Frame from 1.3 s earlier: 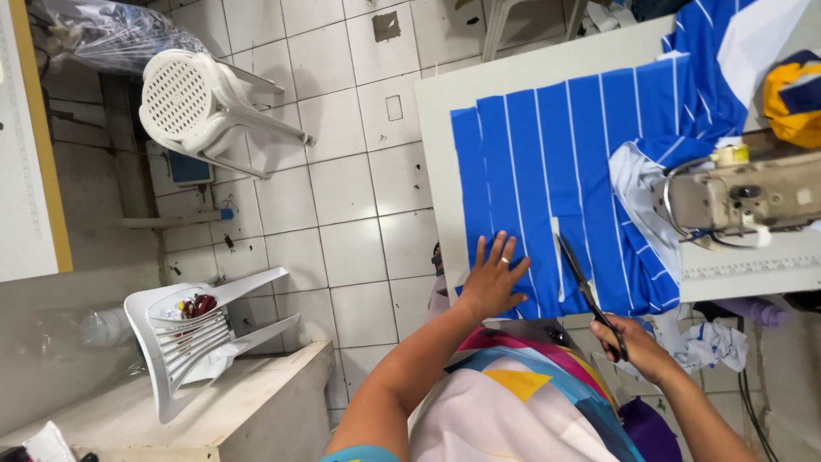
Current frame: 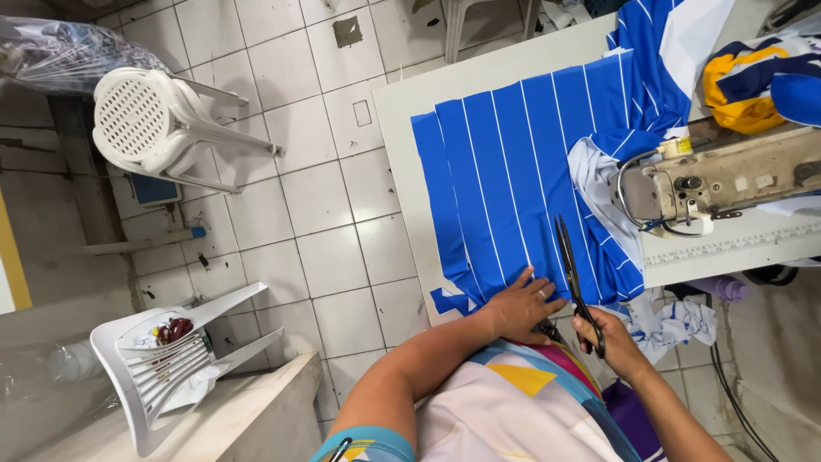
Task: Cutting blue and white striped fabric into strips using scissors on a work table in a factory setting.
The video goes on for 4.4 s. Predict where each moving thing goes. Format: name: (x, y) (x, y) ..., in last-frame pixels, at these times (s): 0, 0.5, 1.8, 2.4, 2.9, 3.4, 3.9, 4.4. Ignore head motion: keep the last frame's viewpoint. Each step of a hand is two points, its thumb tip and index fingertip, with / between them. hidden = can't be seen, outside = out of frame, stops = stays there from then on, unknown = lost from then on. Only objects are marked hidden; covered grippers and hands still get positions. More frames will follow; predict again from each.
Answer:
black scissors: (576, 293) (533, 309) (490, 217) (482, 181) (478, 153) (506, 168) (489, 138) (557, 298)
blue fabric with white stripes: (532, 186) (530, 185) (534, 186) (531, 179) (533, 180) (550, 180) (536, 183) (546, 189)
left hand: (554, 345)/(568, 305) (498, 290)/(493, 266) (474, 292)/(483, 258) (471, 290)/(480, 260) (470, 291)/(480, 261) (480, 300)/(485, 275) (481, 302)/(483, 274) (502, 304)/(510, 268)
right hand: (571, 319)/(581, 336) (532, 330)/(549, 346) (475, 232)/(494, 252) (464, 201)/(487, 218) (461, 171)/(483, 188) (500, 187)/(513, 210) (482, 156)/(496, 180) (558, 323)/(573, 341)

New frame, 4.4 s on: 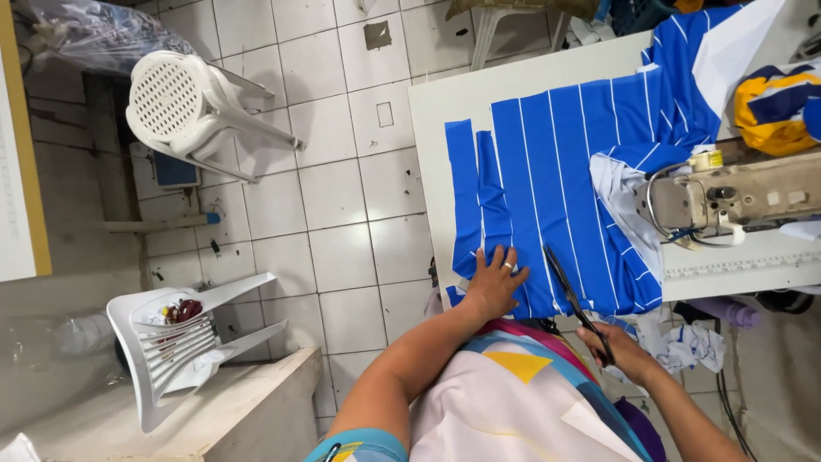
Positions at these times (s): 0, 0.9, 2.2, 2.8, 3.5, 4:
black scissors: (573, 302) (542, 224) (564, 165) (579, 247) (569, 201) (564, 159)
left hand: (519, 304)/(528, 268) (510, 301)/(523, 273) (516, 293)/(534, 269) (531, 307)/(549, 281) stops
right hand: (574, 326)/(588, 346) (523, 244)/(545, 264) (559, 185)/(574, 211) (567, 267)/(580, 290) (551, 221)/(573, 242) (546, 184)/(562, 197)

